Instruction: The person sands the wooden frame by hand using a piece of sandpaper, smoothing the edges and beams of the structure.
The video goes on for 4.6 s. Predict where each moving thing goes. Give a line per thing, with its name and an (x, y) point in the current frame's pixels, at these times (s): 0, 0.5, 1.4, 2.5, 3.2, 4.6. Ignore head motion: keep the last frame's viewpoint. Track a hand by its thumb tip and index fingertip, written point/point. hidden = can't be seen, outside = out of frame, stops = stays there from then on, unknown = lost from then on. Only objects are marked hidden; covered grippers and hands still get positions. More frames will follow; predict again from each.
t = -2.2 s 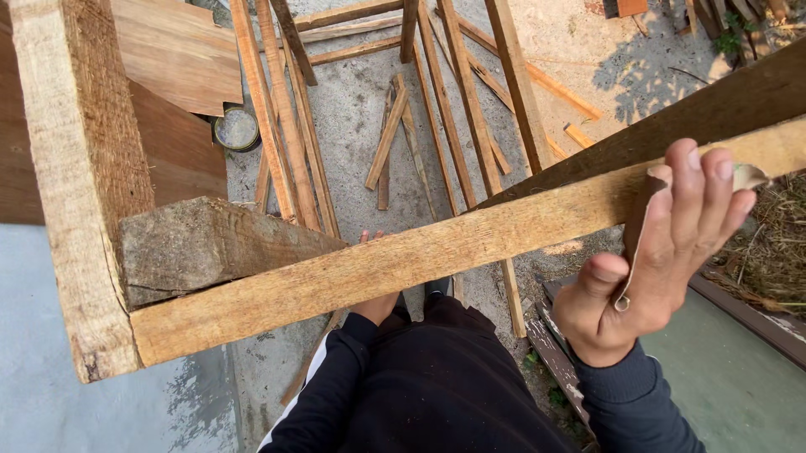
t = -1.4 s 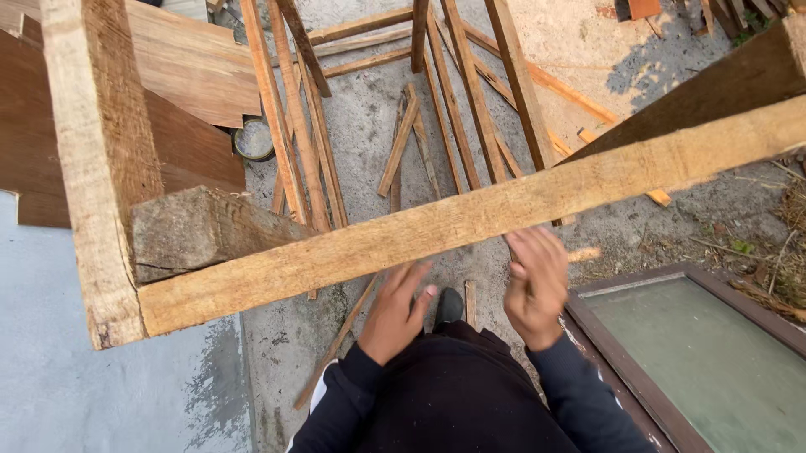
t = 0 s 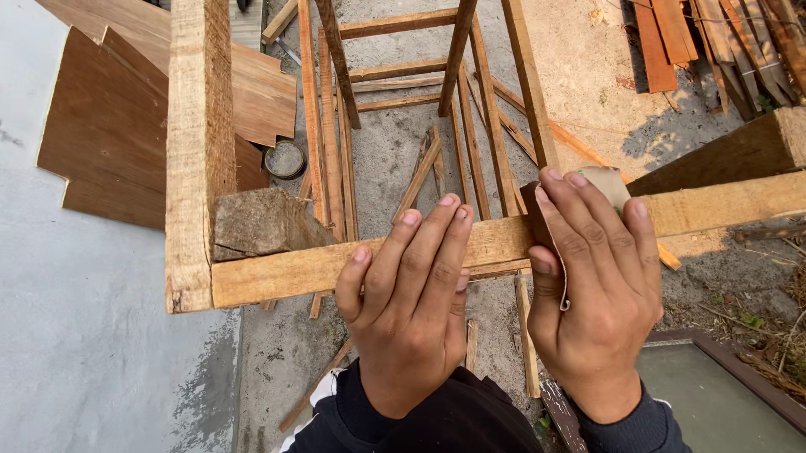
sandpaper sheet with green print: (576, 214) (532, 186) (541, 216) (555, 216) (639, 204) (617, 223)
left hand: (458, 265)/(463, 212) (441, 250)/(446, 202) (499, 271)/(467, 217) (490, 272)/(461, 221) (495, 272)/(467, 219) (500, 273)/(468, 218)
right hand: (530, 232)/(531, 186) (495, 218)/(509, 183) (515, 226)/(536, 198) (526, 254)/(516, 213) (585, 204)/(593, 188) (595, 230)/(598, 214)

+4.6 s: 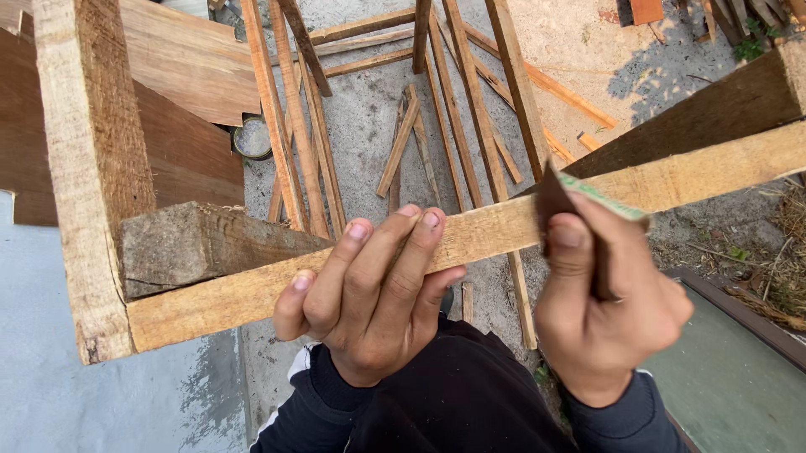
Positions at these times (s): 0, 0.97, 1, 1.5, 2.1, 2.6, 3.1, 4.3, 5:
sandpaper sheet with green print: (586, 208) (543, 192) (532, 195) (508, 203) (558, 186) (568, 178) (585, 166) (516, 195) (555, 180)
left hand: (468, 272)/(429, 216) (459, 267)/(426, 213) (458, 268)/(425, 214) (449, 256)/(415, 212) (455, 270)/(428, 218) (459, 265)/(429, 215) (447, 275)/(427, 213) (455, 255)/(424, 180) (441, 249)/(428, 185)
right hand: (563, 217)/(566, 199) (502, 231)/(502, 189) (493, 237)/(495, 193) (450, 265)/(451, 209) (515, 237)/(509, 193) (519, 225)/(511, 187) (531, 218)/(524, 172) (484, 254)/(477, 202) (527, 225)/(513, 183)

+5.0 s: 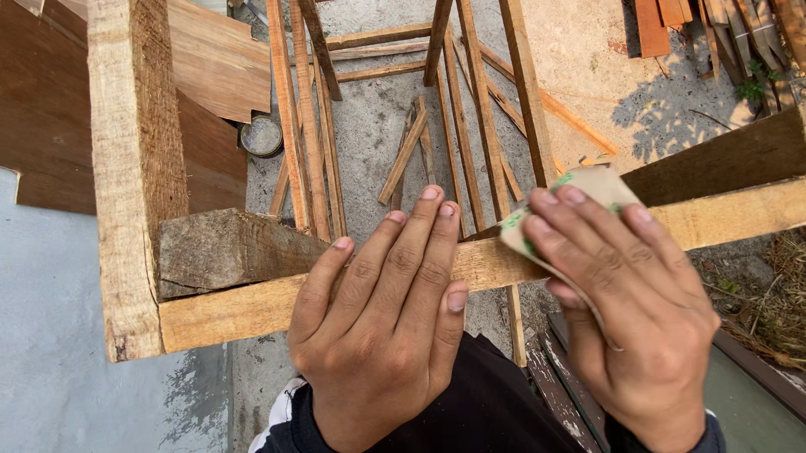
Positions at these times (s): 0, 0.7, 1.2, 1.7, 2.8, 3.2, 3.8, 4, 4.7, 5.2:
sandpaper sheet with green print: (573, 220) (591, 218) (541, 226) (563, 207) (600, 204) (605, 208) (581, 216) (547, 236) (547, 240) (596, 216)
left hand: (455, 278)/(447, 213) (449, 279)/(443, 215) (484, 300)/(459, 217) (483, 293)/(464, 215) (479, 299)/(463, 218) (465, 292)/(455, 220) (462, 292)/(452, 228) (449, 288)/(452, 220) (476, 298)/(464, 227) (472, 302)/(465, 236)
right hand: (541, 260)/(531, 219) (538, 262)/(530, 221) (499, 285)/(494, 229) (536, 253)/(524, 212) (552, 251)/(541, 217) (567, 239)/(556, 208) (547, 243)/(540, 220) (518, 285)/(513, 250) (523, 292)/(519, 258) (557, 246)/(552, 223)

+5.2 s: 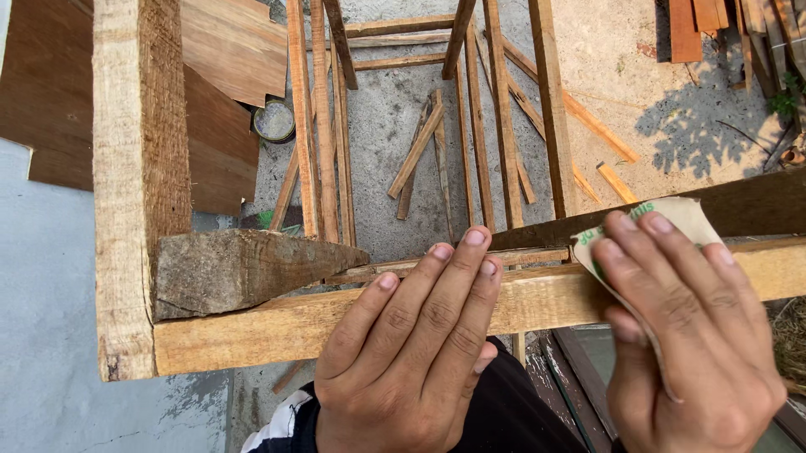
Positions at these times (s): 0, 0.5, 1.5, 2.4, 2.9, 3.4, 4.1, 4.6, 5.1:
sandpaper sheet with green print: (647, 245) (611, 247) (593, 270) (594, 273) (659, 250) (592, 276) (573, 273) (675, 262) (580, 299)
left hand: (497, 340)/(490, 258) (475, 309)/(475, 243) (500, 333)/(492, 256) (493, 341)/(487, 268) (494, 339)/(491, 263) (501, 335)/(485, 261) (494, 336)/(483, 268) (511, 338)/(490, 267) (517, 341)/(493, 269)
right hand: (597, 275)/(592, 248) (565, 316)/(563, 263) (552, 304)/(551, 269) (536, 330)/(535, 281) (613, 279)/(602, 243) (529, 327)/(532, 288) (535, 299)/(543, 270) (618, 265)/(634, 238) (538, 328)/(559, 304)

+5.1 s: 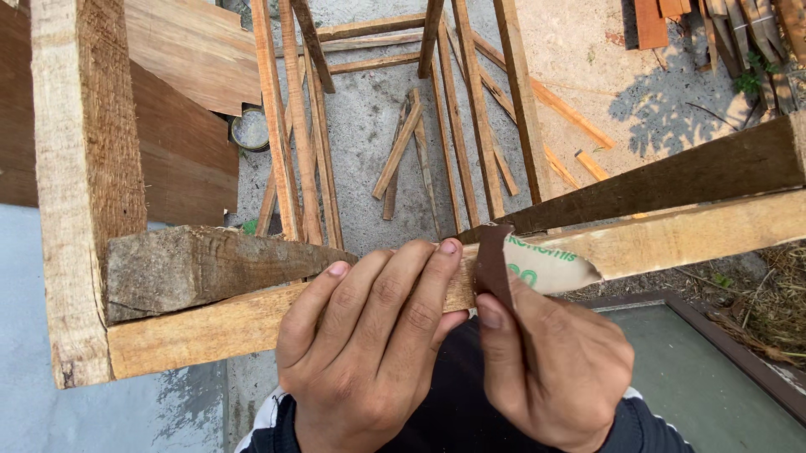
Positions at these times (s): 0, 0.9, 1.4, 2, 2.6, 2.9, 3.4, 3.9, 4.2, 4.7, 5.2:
sandpaper sheet with green print: (529, 264) (619, 277) (553, 284) (646, 253) (540, 237) (580, 215) (528, 191) (561, 162) (547, 226) (538, 272) (571, 236)
left hand: (471, 303)/(445, 239) (474, 308)/(449, 245) (471, 299)/(446, 240) (468, 307)/(442, 249) (447, 298)/(425, 238) (449, 301)/(430, 233) (448, 305)/(425, 232) (445, 300)/(424, 232) (446, 308)/(428, 242) (448, 309)/(433, 245) (454, 309)/(432, 246)
right hand: (494, 295)/(511, 271) (550, 302)/(554, 271) (550, 309)/(556, 288) (634, 253)/(624, 237) (508, 282)/(514, 243) (551, 239)/(557, 214) (509, 215)/(520, 196) (547, 192)/(556, 165) (520, 288)/(520, 265) (473, 338)/(484, 268) (520, 278)/(523, 215)

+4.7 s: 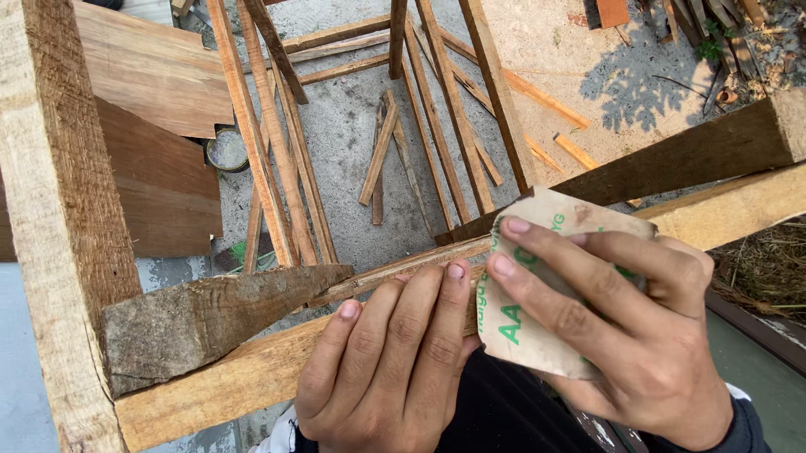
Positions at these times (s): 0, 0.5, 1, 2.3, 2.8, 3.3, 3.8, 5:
sandpaper sheet with green print: (560, 277) (591, 240) (594, 234) (567, 293) (622, 235) (548, 319) (654, 238) (613, 250)
left hand: (480, 325)/(455, 263) (485, 324)/(454, 263) (484, 323)/(451, 264) (483, 321)/(452, 265) (488, 322)/(456, 268) (460, 310)/(459, 261) (491, 318)/(458, 260) (502, 315)/(475, 259)
right hand: (505, 349)/(507, 278) (544, 285)/(540, 223) (541, 276)/(529, 234) (546, 300)/(537, 254) (581, 272)/(572, 227) (508, 323)/(492, 282) (583, 276)/(597, 223) (553, 296)/(542, 248)

